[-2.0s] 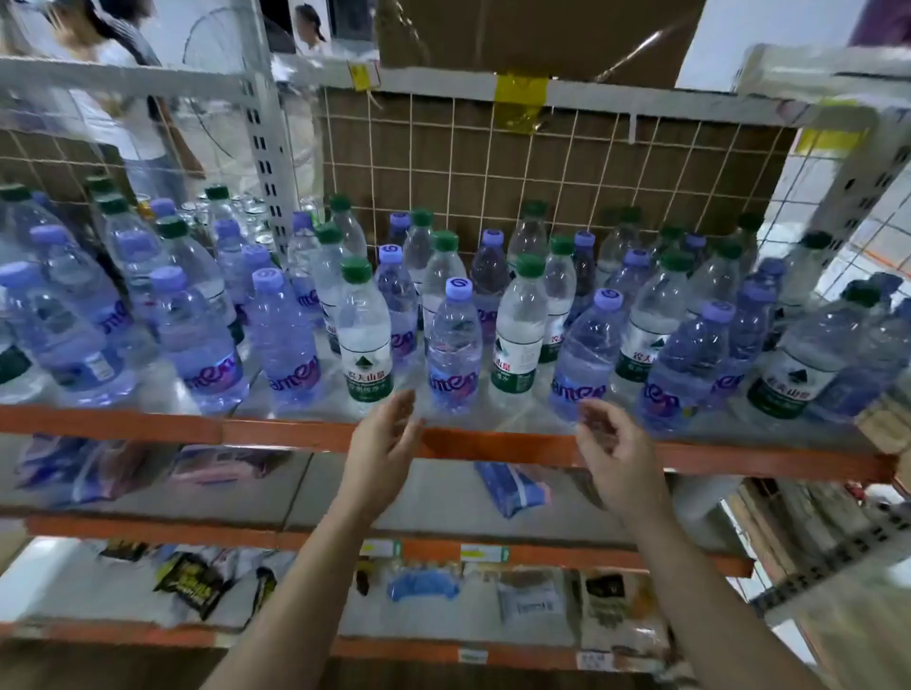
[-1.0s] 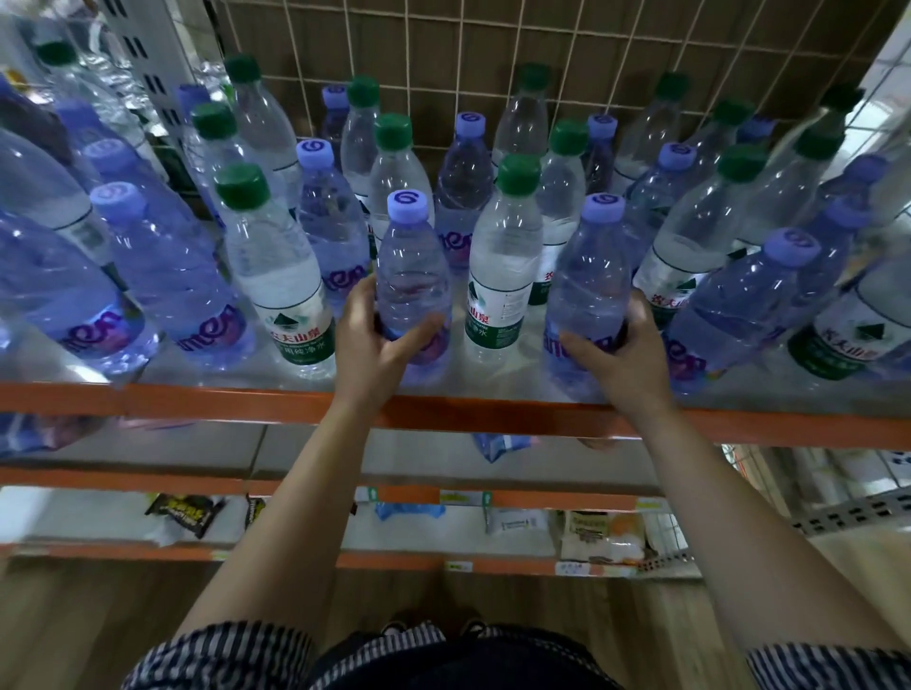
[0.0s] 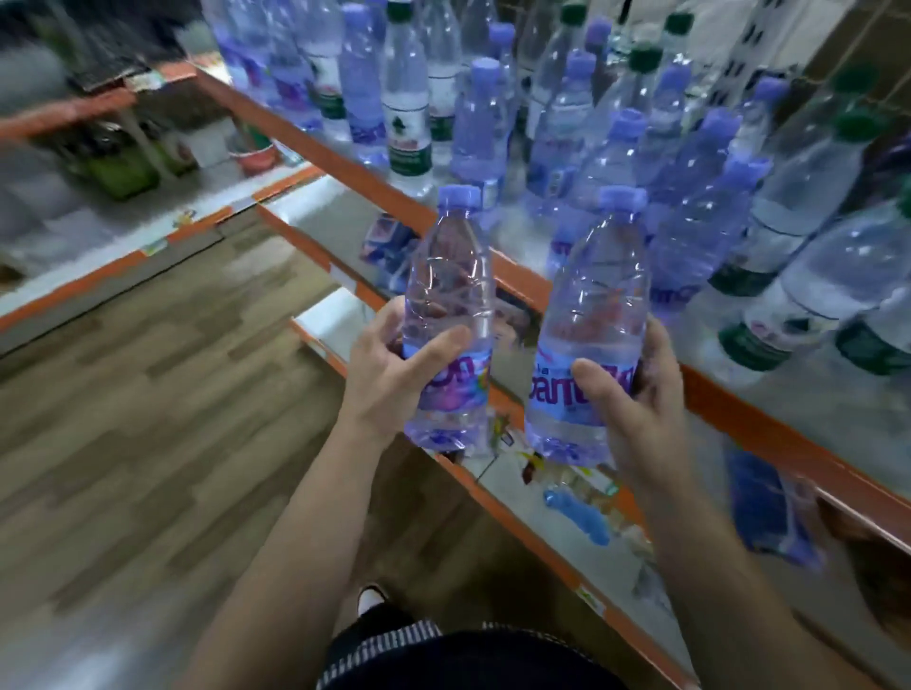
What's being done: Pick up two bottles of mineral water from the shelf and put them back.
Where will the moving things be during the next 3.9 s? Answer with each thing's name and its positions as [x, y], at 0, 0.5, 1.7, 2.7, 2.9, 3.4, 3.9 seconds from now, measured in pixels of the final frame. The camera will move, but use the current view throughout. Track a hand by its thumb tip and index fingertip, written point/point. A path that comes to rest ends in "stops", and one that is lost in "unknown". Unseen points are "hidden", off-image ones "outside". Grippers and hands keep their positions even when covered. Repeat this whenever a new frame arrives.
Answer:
purple-capped water bottle: [450, 322] [228, 241] [310, 112] [398, 157] [392, 153] [385, 155] [379, 65]
purple-capped water bottle: [591, 327] [312, 230] [343, 112] [519, 153] [522, 154] [510, 153] [510, 153]
left hand: [463, 329]/[453, 311] [218, 237]/[228, 231] [289, 105]/[319, 108] [394, 152]/[400, 150] [392, 153]/[391, 147] [380, 149]/[385, 150] [366, 67]/[380, 62]
right hand: [577, 364]/[601, 313] [296, 257]/[340, 218] [324, 123]/[387, 121] [497, 187]/[547, 148] [462, 189]/[545, 173] [477, 185]/[548, 170] outside

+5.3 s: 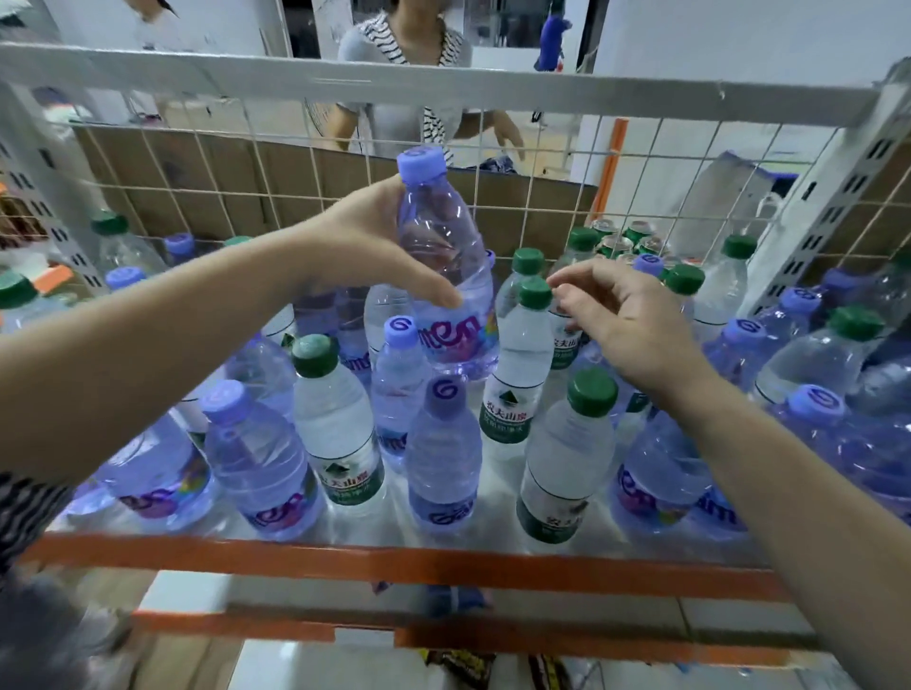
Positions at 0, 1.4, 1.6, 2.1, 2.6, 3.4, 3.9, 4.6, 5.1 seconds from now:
purple-capped water bottle: [446, 267] [459, 343] [460, 349] [481, 380] [481, 380] [481, 380] [481, 380] hidden hidden
green-capped water bottle: [517, 364] [517, 364] [517, 364] [517, 364] [521, 378] [679, 549] outside outside outside
green-capped water bottle: [564, 460] [564, 460] [564, 460] [564, 460] [578, 467] [866, 673] outside outside outside
left hand: [447, 302]/[458, 233] [461, 353]/[452, 314] [472, 326]/[459, 303] [545, 332]/[501, 326] [549, 386]/[489, 342] [724, 503]/[668, 456] outside outside outside
right hand: [558, 284]/[546, 282] [549, 314]/[540, 302] [554, 324]/[544, 311] [584, 395]/[555, 379] [550, 507]/[567, 430] outside/[818, 566] outside outside outside

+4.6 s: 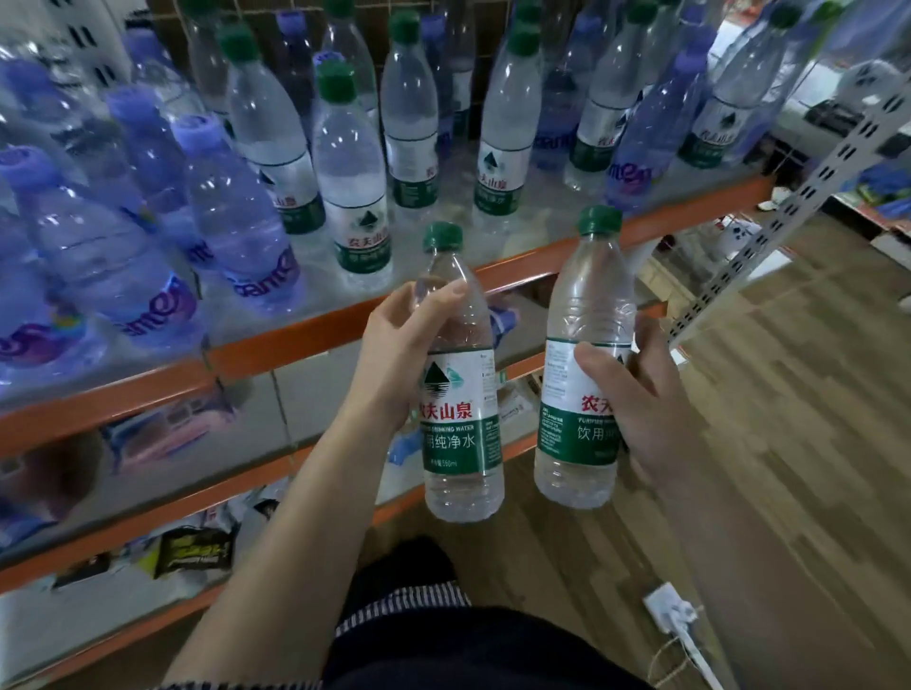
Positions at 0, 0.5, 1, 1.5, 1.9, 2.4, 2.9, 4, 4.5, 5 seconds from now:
green-capped water bottle: [457, 374] [487, 207] [462, 143] [463, 154] [461, 156] [461, 156] [461, 156] [461, 156] hidden hidden
green-capped water bottle: [587, 360] [599, 163] [566, 125] [562, 136] [565, 131] [565, 131] [565, 131] hidden hidden hidden
purple-capped water bottle: [653, 135] [653, 135] [653, 135] [653, 135] [653, 135] [653, 135] [637, 141] [434, 431] [82, 555] outside
purple-capped water bottle: hidden hidden [690, 86] [690, 86] [690, 86] [690, 86] [665, 99] [492, 330] [163, 416] outside
left hand: [469, 289]/[462, 291] [521, 125]/[462, 132] [489, 96]/[457, 89] [499, 117]/[439, 99] [623, 63]/[596, 18] [688, 142]/[631, 120] [671, 165]/[631, 143] [486, 419]/[424, 428] [120, 534]/[63, 544] outside
right hand: [579, 354]/[591, 317] [582, 186]/[604, 146] [551, 157]/[568, 96] [555, 170]/[559, 117] [668, 122]/[663, 105] [717, 121]/[711, 87] [652, 132]/[666, 98] [497, 340]/[463, 318] [152, 440]/[134, 392] outside

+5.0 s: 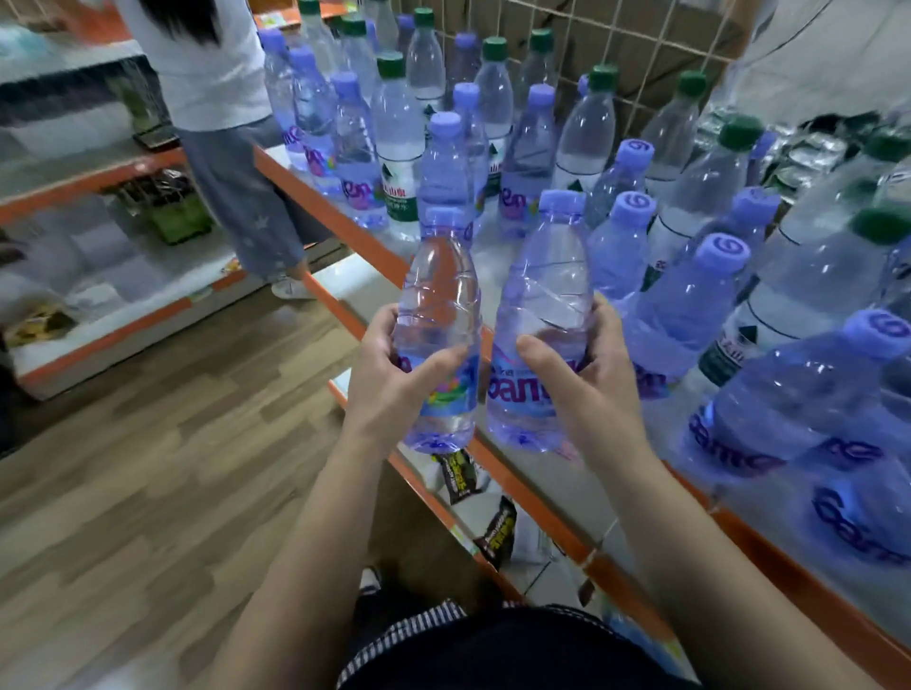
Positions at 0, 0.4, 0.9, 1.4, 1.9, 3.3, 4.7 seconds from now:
purple-capped water bottle: [438, 331] [406, 262] [430, 263] [506, 228] [532, 249] [543, 265] hidden
purple-capped water bottle: [539, 322] [517, 215] [530, 191] [514, 162] [514, 162] [514, 162] hidden
green-capped water bottle: [400, 147] [400, 147] [400, 147] [400, 147] [400, 147] [400, 112] [390, 183]
green-capped water bottle: hidden [639, 137] [639, 137] [639, 137] [639, 137] [631, 156] [577, 252]
left hand: [467, 352]/[440, 315] [404, 265]/[404, 243] [417, 272]/[423, 243] [498, 239]/[496, 207] [527, 274]/[529, 223] [399, 15]/[397, 50] outside/[424, 64]
right hand: [519, 342]/[555, 296] [486, 228]/[551, 208] [500, 210]/[564, 191] [521, 213]/[540, 203] [529, 193]/[558, 176] [573, 94]/[605, 117] outside/[643, 14]

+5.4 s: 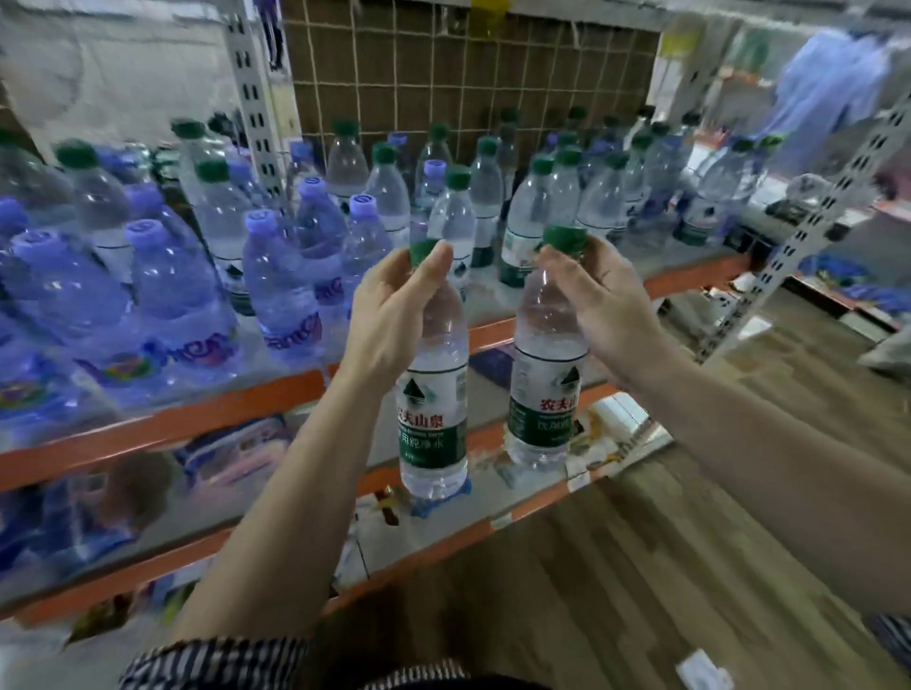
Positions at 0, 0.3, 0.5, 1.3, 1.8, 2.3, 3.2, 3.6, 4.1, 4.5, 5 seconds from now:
green-capped water bottle: [431, 373] [554, 338] [595, 308] [658, 211] [650, 202] [650, 207] [648, 215] stops
green-capped water bottle: [547, 351] [642, 337] [664, 310] [677, 205] [667, 202] stops
purple-capped water bottle: hidden hidden hidden [681, 161] [681, 161] [681, 161] [681, 161] [683, 170] [700, 113] [746, 44] [757, 39]
purple-capped water bottle: hidden hidden hidden [747, 185] [747, 185] [747, 185] [747, 185] [746, 187] [792, 122] [837, 39] [831, 45]
left hand: [443, 245]/[445, 290] [584, 237]/[573, 270] [628, 224]/[626, 242] [689, 161]/[682, 169] [677, 149]/[662, 161] [678, 152]/[665, 158] [713, 124]/[688, 122] [689, 161]/[678, 141] [720, 71]/[683, 78] outside outside
right hand: [540, 244]/[538, 252] [656, 251]/[649, 255] [681, 233]/[671, 240] [693, 153]/[685, 155] [677, 163]/[670, 159] [697, 165]/[679, 161] [736, 168]/[733, 167] [719, 193]/[733, 170] [761, 114]/[782, 95] [814, 10]/outside [795, 10]/[781, 6]

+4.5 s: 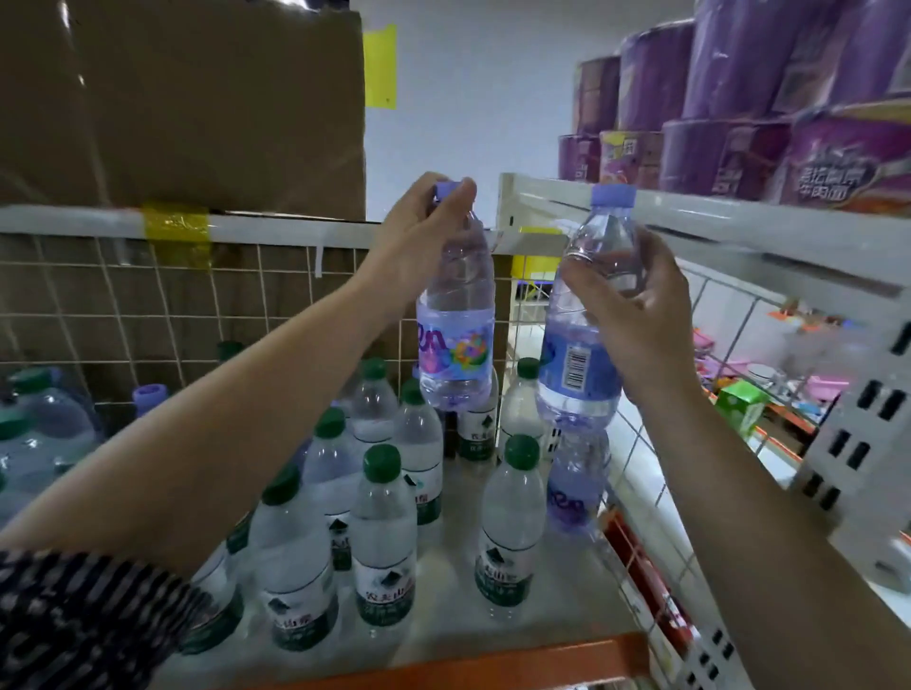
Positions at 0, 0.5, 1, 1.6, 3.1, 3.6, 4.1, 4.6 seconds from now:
purple-capped water bottle: [454, 299] [191, 341] hidden hidden outside outside outside outside
purple-capped water bottle: [591, 310] [349, 369] outside hidden hidden hidden hidden outside
left hand: [472, 185]/[470, 208] [130, 129]/[165, 187] unknown
right hand: [566, 253]/[604, 223] [348, 279]/[359, 266] outside unknown

